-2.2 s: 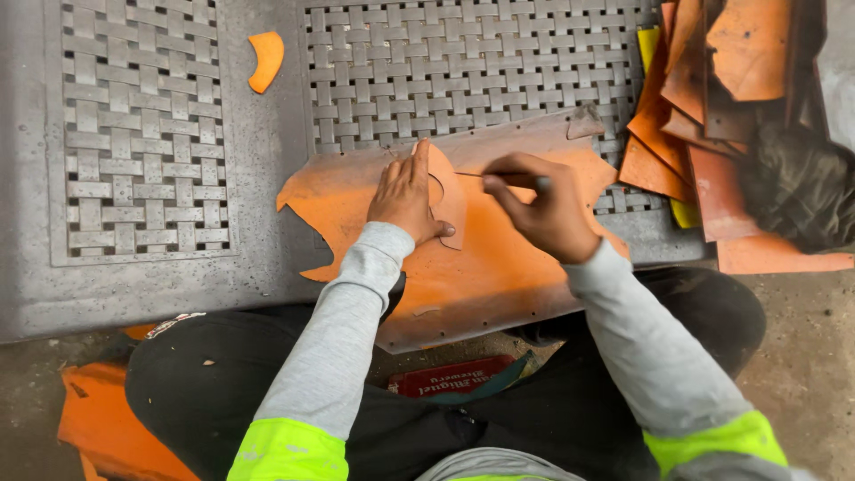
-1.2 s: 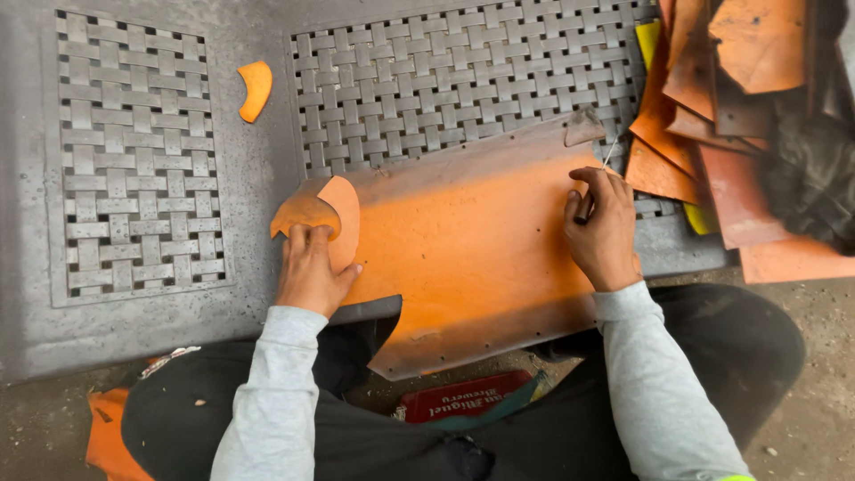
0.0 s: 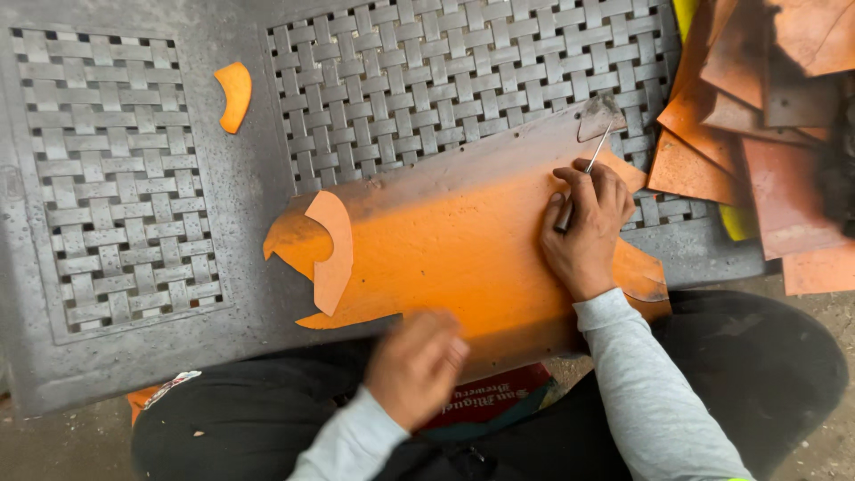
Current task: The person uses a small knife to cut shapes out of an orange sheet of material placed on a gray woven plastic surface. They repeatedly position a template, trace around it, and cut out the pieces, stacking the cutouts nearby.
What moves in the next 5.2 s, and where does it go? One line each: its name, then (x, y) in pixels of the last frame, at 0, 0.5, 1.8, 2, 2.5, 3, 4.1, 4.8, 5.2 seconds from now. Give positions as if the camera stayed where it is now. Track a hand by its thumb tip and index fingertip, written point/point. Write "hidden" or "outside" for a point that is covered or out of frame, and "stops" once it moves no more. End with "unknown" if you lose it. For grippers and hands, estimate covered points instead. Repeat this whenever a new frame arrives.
curved orange template piece: (338, 251) (351, 253) (400, 285) (397, 283) (416, 291) (446, 289) (511, 229) (490, 231) (487, 229)
wooden-handled scribing awl: (580, 186) (596, 195) (578, 215) (581, 214) (577, 212) (489, 245) (541, 219) (510, 220) (505, 222)
left hand: (459, 352)/(452, 332) (364, 304)/(341, 279) (395, 336)/(377, 285) (391, 337)/(376, 283) (400, 343)/(394, 290) (415, 281)/(429, 262) (407, 194)/(418, 163) (410, 198)/(436, 164) (405, 201)/(444, 167)
right hand: (560, 199)/(559, 174) (574, 211)/(577, 185) (560, 254)/(561, 224) (557, 256)/(561, 226) (556, 241)/(558, 212) (480, 292)/(471, 268) (526, 302)/(515, 229) (491, 302)/(489, 237) (491, 302)/(485, 241)

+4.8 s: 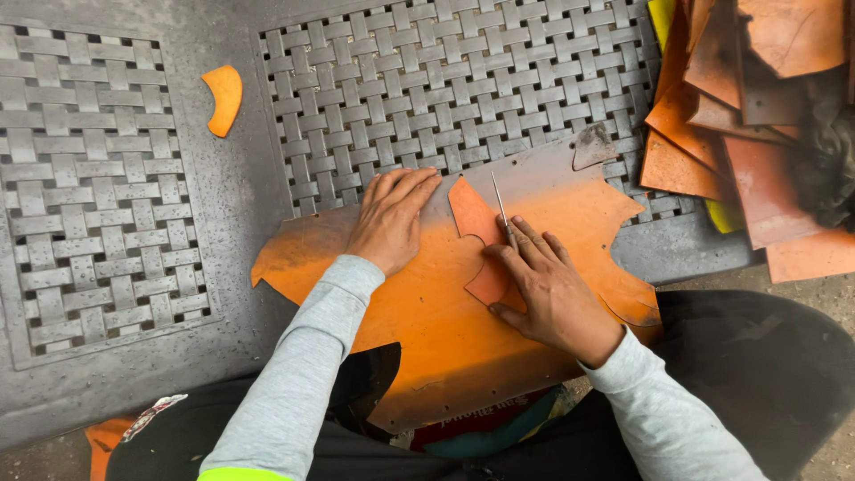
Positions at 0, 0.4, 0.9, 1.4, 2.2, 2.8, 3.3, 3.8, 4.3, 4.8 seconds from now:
curved orange template piece: (490, 240) (487, 239) (486, 240) (485, 237) (485, 237) (484, 239) (483, 238) (482, 237) (481, 238) (467, 240)
left hand: (412, 211)/(436, 178) (406, 214)/(444, 181) (407, 213)/(444, 181) (403, 214)/(443, 179) (407, 211)/(443, 175) (434, 196)/(447, 178) (433, 197)/(447, 178) (433, 198)/(447, 177) (430, 204)/(442, 175) (469, 293)/(453, 224)
right hand: (494, 308)/(489, 246) (494, 308)/(486, 250) (492, 309)/(484, 248) (491, 308)/(484, 248) (493, 309)/(485, 248) (489, 308)/(484, 249) (489, 307)/(481, 249) (488, 306)/(481, 249) (487, 309)/(482, 254) (488, 282)/(487, 225)

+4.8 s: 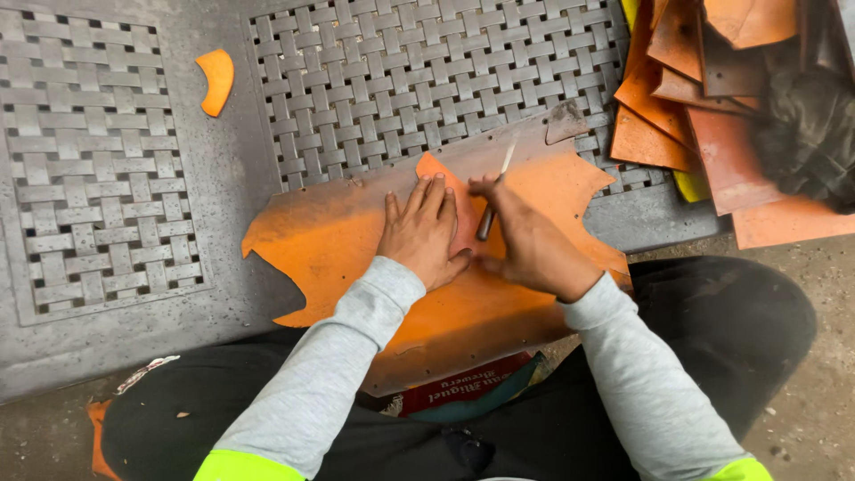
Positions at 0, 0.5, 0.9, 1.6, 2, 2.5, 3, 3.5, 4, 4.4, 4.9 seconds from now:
curved orange template piece: (458, 206) (456, 206) (457, 205) (458, 208) (464, 210) (461, 215) (459, 205) (460, 197) (464, 176) (464, 198) (463, 198)
wooden-handled scribing awl: (494, 196) (483, 153) (483, 159) (483, 173) (518, 251) (509, 331) (486, 305) (511, 307) (499, 103) (419, 111) (413, 115)
left hand: (461, 259)/(445, 191) (463, 261)/(445, 191) (463, 257)/(448, 187) (464, 257)/(450, 192) (470, 256)/(453, 191) (468, 258)/(454, 194) (462, 251)/(456, 187) (462, 241)/(457, 182) (501, 188)/(476, 161) (515, 199)/(498, 172) (521, 197)/(498, 176)
right hand: (478, 244)/(476, 185) (470, 145)/(467, 142) (471, 150)/(467, 153) (469, 173)/(478, 177) (504, 242)/(516, 249) (495, 320)/(493, 321) (467, 300)/(466, 289) (499, 294)/(503, 291) (485, 112)/(489, 111) (414, 134)/(420, 124) (410, 139)/(417, 130)

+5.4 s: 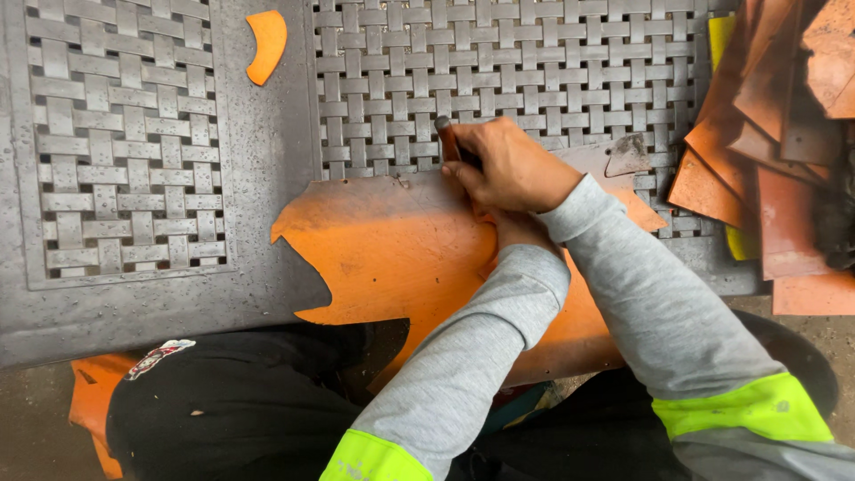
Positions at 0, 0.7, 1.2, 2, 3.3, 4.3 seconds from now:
curved orange template piece: (490, 232) (491, 206) (491, 208) (499, 227) (488, 211) (497, 223)
wooden-handled scribing awl: (450, 150) (496, 106) (641, 138) (537, 222) (519, 233) (512, 194)
left hand: (541, 246)/(522, 209) (527, 236)/(504, 195) (501, 249)/(497, 198) (498, 277)/(478, 191) (490, 266)/(478, 190) (497, 281)/(480, 188)
right hand: (448, 170)/(455, 159) (485, 125)/(497, 124) (608, 144)/(608, 147) (522, 224)/(520, 222) (496, 241)/(504, 243) (497, 214)/(508, 212)

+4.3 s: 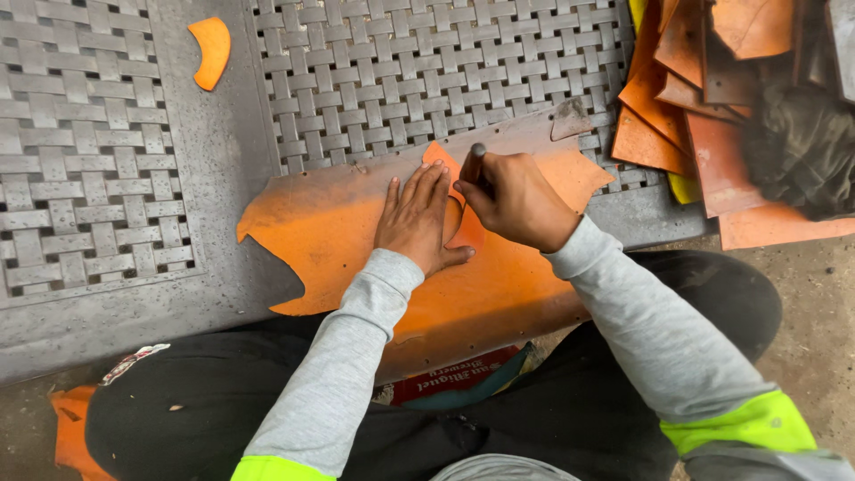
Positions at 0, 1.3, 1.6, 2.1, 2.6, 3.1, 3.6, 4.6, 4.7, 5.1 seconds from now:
curved orange template piece: (465, 200) (361, 241) (359, 214) (493, 209) (505, 183) (507, 186) (503, 189) (486, 202) stops
wooden-handled scribing awl: (472, 168) (571, 198) (575, 198) (551, 185) (543, 175) (541, 173) (537, 172) (519, 199) stops
left hand: (470, 259)/(444, 167) (371, 290)/(353, 265) (328, 249)/(339, 227) (463, 159)/(481, 149) (447, 250)/(416, 183) (435, 237)/(407, 170) (481, 306)/(479, 288) (411, 215)/(439, 173) stops
right hand: (459, 190)/(470, 187) (558, 193)/(555, 179) (559, 183)/(555, 169) (522, 203)/(527, 176) (508, 213)/(519, 183) (507, 213)/(519, 185) (500, 219)/(514, 194) (489, 276)/(498, 199) stops

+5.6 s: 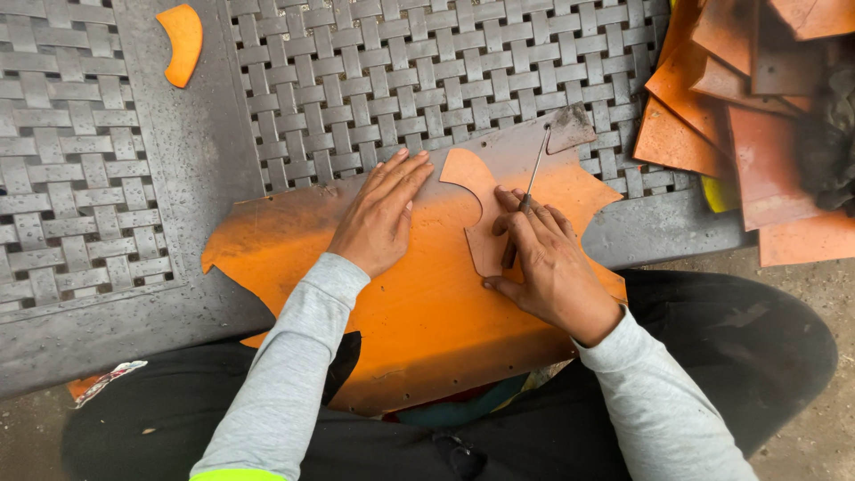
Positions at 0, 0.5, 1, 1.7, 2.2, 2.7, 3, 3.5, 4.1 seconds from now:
wooden-handled scribing awl: (524, 203) (525, 202) (523, 201) (522, 200) (522, 200) (520, 198) (524, 188) (528, 181) (529, 179)
left hand: (403, 204)/(428, 164) (409, 202)/(431, 167) (439, 157)/(443, 145) stops
right hand: (489, 283)/(502, 192) (491, 284)/(499, 192) (487, 278)/(498, 203) (490, 282)/(495, 222) (488, 281)/(498, 194) (487, 280)/(495, 210) (479, 251)/(496, 210) stops

